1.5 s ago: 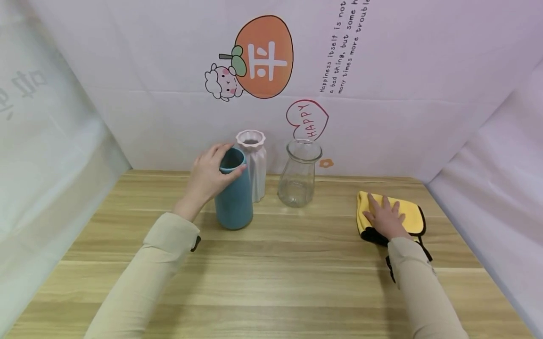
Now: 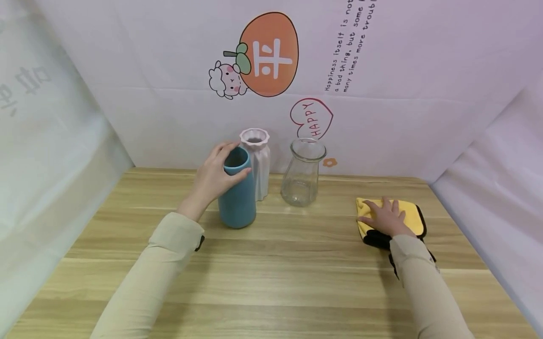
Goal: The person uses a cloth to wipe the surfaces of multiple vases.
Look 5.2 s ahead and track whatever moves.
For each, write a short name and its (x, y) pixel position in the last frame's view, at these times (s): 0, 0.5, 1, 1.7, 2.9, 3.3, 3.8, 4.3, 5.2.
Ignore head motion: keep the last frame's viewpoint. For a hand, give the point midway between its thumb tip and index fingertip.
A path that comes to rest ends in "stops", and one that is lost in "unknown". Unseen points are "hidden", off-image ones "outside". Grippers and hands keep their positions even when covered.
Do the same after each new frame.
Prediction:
blue ceramic vase: (237, 190) (237, 190) (237, 190) (237, 190) (237, 190) (237, 191) (239, 191) (252, 195) (265, 196)
yellow and black cloth: (390, 221) (390, 222) (389, 223) (380, 217) (360, 193) (352, 189) (343, 185) (323, 186) (301, 193)
right hand: (367, 210) (366, 209) (364, 212) (366, 200) (359, 178) (351, 174) (337, 171) (320, 172) (300, 182)

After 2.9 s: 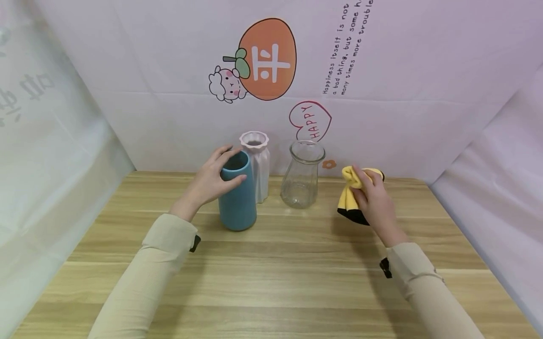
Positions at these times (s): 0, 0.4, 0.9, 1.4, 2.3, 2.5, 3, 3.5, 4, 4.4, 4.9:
blue ceramic vase: (237, 193) (237, 193) (239, 193) (251, 196) (264, 197) stops
yellow and black cloth: (358, 194) (350, 190) (341, 185) (322, 187) (300, 193) (295, 195) (284, 199) (282, 198) (290, 211) (295, 220) (292, 215)
left hand: (247, 162) (246, 162) (248, 163) (262, 168) unknown
right hand: (358, 179) (349, 175) (336, 173) (319, 174) (299, 183) (291, 185) (286, 193) (288, 194) (291, 209) (294, 216) (295, 209)

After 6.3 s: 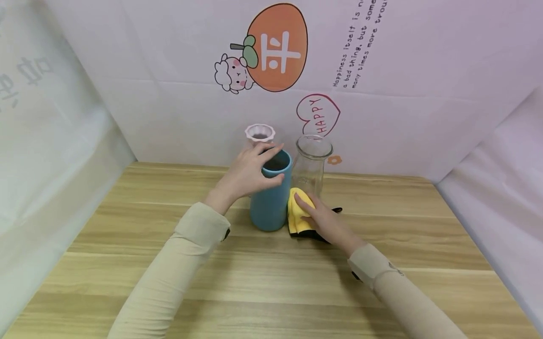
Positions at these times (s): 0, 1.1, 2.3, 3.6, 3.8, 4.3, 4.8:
yellow and black cloth: (304, 215) (298, 192) (297, 203) (302, 214) (301, 212) (294, 188) (293, 201)
right hand: (301, 205) (300, 182) (301, 192) (302, 205) (301, 203) (298, 177) (297, 190)

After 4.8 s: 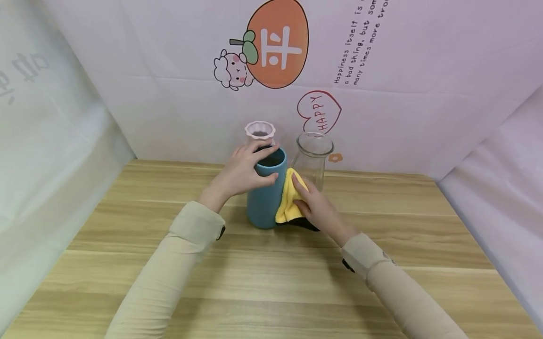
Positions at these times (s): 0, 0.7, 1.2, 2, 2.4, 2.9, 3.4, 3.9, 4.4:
yellow and black cloth: (294, 200) (296, 201) (286, 190) (297, 208) (289, 189) (286, 196) (297, 213) (290, 188) (288, 196)
right hand: (297, 188) (300, 190) (294, 175) (299, 197) (295, 173) (292, 185) (298, 203) (295, 177) (293, 185)

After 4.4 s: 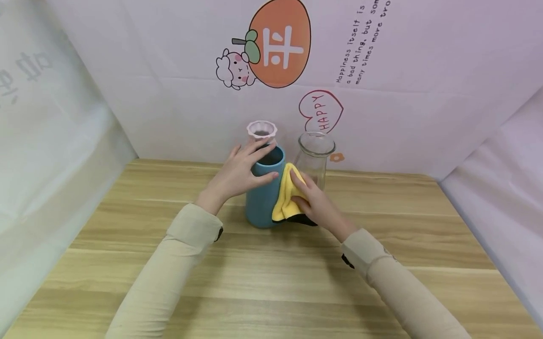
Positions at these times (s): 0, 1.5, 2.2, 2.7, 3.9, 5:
yellow and black cloth: (290, 195) (290, 200) (291, 207) (289, 183) (287, 185) (289, 204)
right hand: (294, 184) (293, 193) (294, 197) (292, 173) (293, 175) (293, 193)

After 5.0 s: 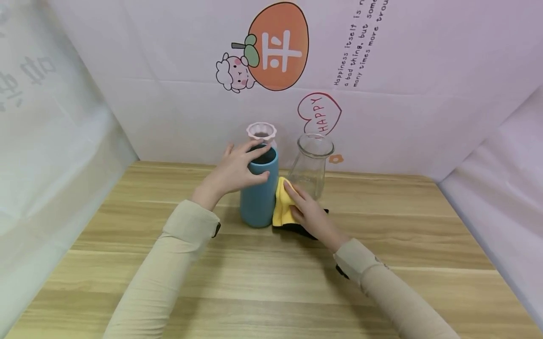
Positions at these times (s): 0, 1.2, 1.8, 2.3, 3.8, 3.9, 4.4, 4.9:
yellow and black cloth: (288, 205) (292, 210) (283, 192) (282, 197) (283, 201) (287, 206) (285, 203) (279, 188)
right hand: (292, 194) (292, 202) (288, 181) (287, 186) (288, 192) (290, 197) (289, 193) (283, 174)

